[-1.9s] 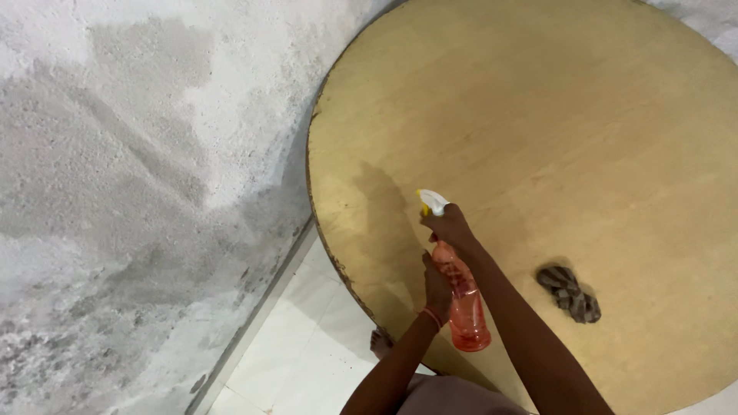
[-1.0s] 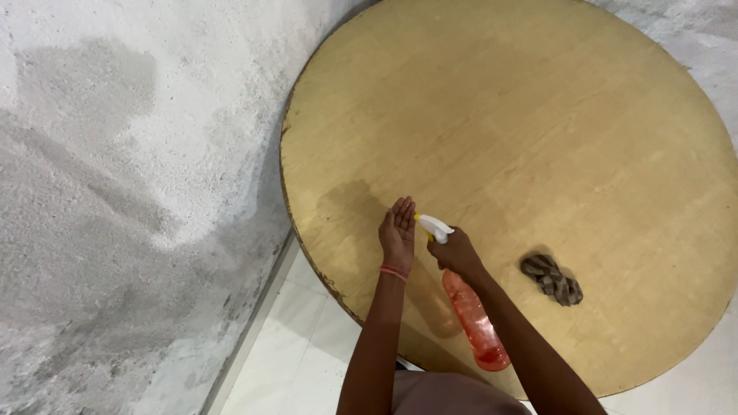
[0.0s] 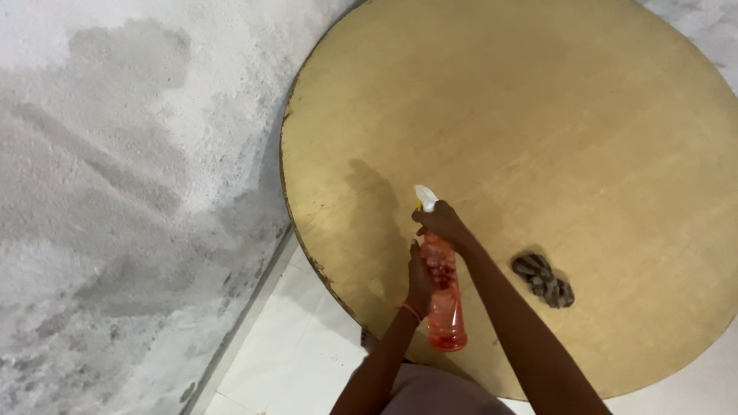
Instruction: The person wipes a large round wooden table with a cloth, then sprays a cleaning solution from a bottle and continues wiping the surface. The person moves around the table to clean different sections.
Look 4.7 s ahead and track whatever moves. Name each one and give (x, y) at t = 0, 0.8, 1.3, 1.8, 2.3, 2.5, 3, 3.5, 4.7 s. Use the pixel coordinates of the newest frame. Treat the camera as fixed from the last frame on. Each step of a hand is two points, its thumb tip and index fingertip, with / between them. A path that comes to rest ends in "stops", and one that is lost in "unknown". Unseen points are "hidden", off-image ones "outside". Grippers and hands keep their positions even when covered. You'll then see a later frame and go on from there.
red spray bottle with white nozzle: (441, 277) (382, 244) (336, 235) (327, 234) (350, 241) (353, 236) (358, 206) (337, 190) (333, 170)
left hand: (414, 242)/(444, 255) (356, 213)/(382, 222) (316, 202)/(340, 213) (307, 202)/(334, 213) (336, 204)/(362, 221) (341, 197)/(366, 221) (347, 171)/(366, 194) (331, 152)/(348, 172) (327, 140)/(344, 156)
right hand: (415, 214)/(419, 216) (339, 182)/(356, 189) (299, 171)/(321, 175) (298, 172)/(317, 175) (339, 177)/(356, 175) (349, 173)/(363, 172) (360, 143)/(373, 139) (337, 123)/(351, 128) (331, 108)/(346, 114)

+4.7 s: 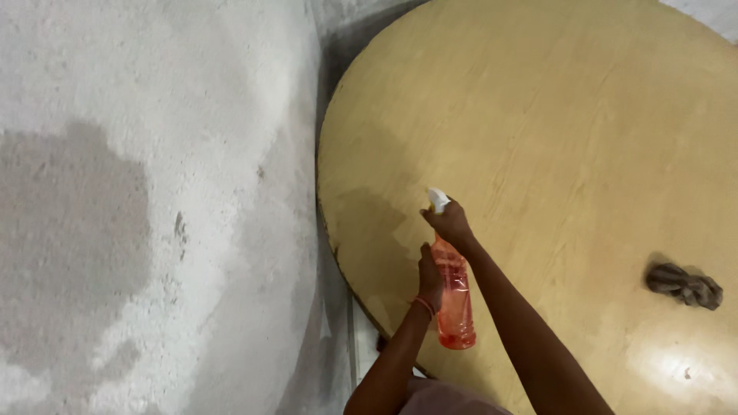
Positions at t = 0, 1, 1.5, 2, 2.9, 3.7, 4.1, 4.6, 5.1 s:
red spray bottle with white nozzle: (451, 277) (430, 202) (488, 221) (484, 264) (554, 311) (582, 336) (611, 318) (661, 326) (666, 340)
left hand: (425, 245)/(452, 255) (414, 168)/(438, 183) (480, 183)/(499, 205) (470, 224)/(495, 241) (528, 275)/(557, 286) (558, 293)/(585, 316) (565, 280)/(603, 295) (608, 302)/(649, 304) (619, 310)/(658, 314)
right hand: (420, 212)/(432, 209) (420, 139)/(432, 133) (494, 151)/(508, 156) (473, 195)/(481, 188) (531, 239)/(533, 229) (573, 259)/(569, 256) (587, 259)/(585, 246) (618, 275)/(609, 259) (624, 284)/(622, 275)

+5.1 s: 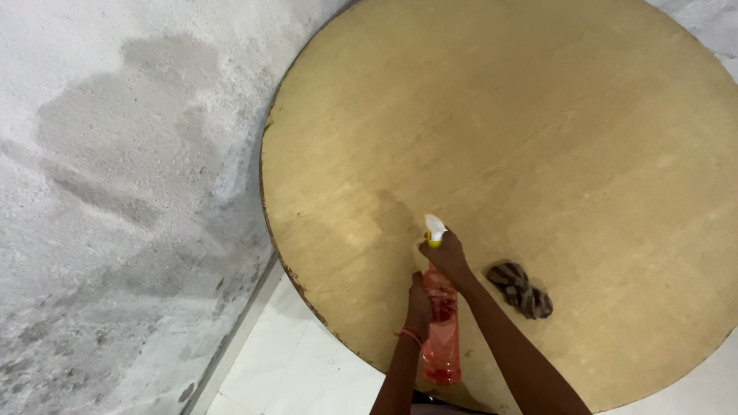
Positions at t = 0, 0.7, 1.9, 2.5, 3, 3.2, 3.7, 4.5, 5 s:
red spray bottle with white nozzle: (439, 308) (529, 254) (482, 342) (531, 386) (564, 336) (579, 285) (604, 263) (620, 360) (665, 296)
left hand: (418, 272)/(449, 288) (550, 237)/(524, 232) (486, 329)/(469, 320) (537, 378)/(520, 367) (585, 324)/(555, 314) (611, 270)/(578, 262) (623, 245)/(593, 244) (625, 361)/(591, 358) (683, 283)/(645, 280)
right hand: (420, 244)/(429, 241) (492, 205)/(491, 199) (411, 320)/(404, 306) (453, 356)/(440, 337) (495, 296)/(487, 286) (508, 246)/(507, 235) (532, 236)/(511, 222) (526, 378)/(503, 359) (574, 294)/(551, 280)

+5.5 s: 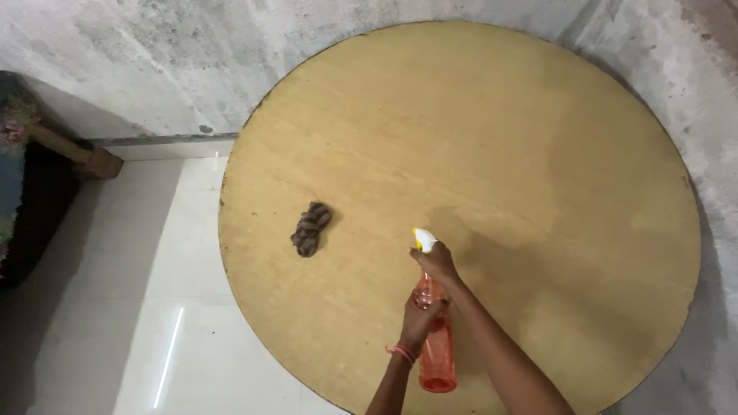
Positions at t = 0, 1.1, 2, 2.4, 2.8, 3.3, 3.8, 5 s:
red spray bottle with white nozzle: (434, 316) (433, 198) (515, 174) (562, 183) (599, 223) (571, 246) (548, 239) (607, 348)
left hand: (443, 301)/(438, 288) (442, 182)/(443, 176) (529, 164)/(532, 155) (590, 182)/(568, 164) (631, 226)/(606, 202) (608, 246)/(577, 223) (583, 242)/(553, 219) (640, 373)/(624, 328)
right hand: (410, 251)/(420, 241) (420, 146)/(434, 136) (530, 114)/(544, 118) (586, 123)/(598, 130) (628, 163)/(637, 176) (582, 190)/(596, 194) (557, 184)/(570, 190) (661, 302)/(674, 312)

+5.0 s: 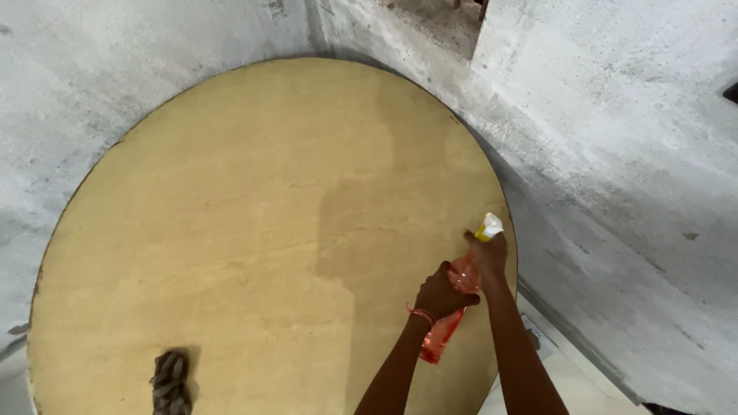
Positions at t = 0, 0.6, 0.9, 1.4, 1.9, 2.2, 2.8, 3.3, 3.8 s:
red spray bottle with white nozzle: (454, 294) (410, 309) (372, 325) (388, 335) (453, 342) (470, 358) (446, 387) (369, 395) (297, 409)
left hand: (478, 301)/(454, 270) (430, 304)/(397, 288) (387, 314)/(359, 306) (407, 328)/(380, 314) (477, 347)/(447, 316) (496, 370)/(467, 331) (470, 396)/(441, 357) (384, 403)/(362, 368) outside/(304, 383)
right hand: (465, 232)/(478, 232) (385, 249)/(396, 229) (330, 273)/(342, 256) (358, 273)/(377, 264) (448, 273)/(464, 274) (477, 291)/(487, 293) (447, 312)/(462, 313) (369, 319)/(381, 315) (309, 335)/(325, 334)

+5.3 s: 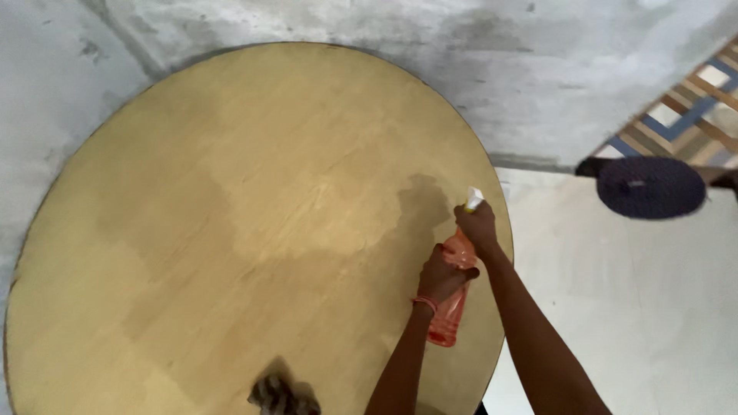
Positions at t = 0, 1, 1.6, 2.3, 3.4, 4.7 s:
red spray bottle with white nozzle: (455, 272) (435, 344) (368, 343) (392, 353) (371, 406) outside
left hand: (476, 272)/(451, 254) (457, 352)/(437, 321) (385, 343)/(366, 318) (406, 366)/(392, 330) outside/(373, 378) outside
right hand: (456, 208)/(463, 210) (448, 272)/(456, 275) (370, 270)/(383, 270) (418, 284)/(425, 289) (404, 335)/(410, 339) (425, 388)/(428, 392)

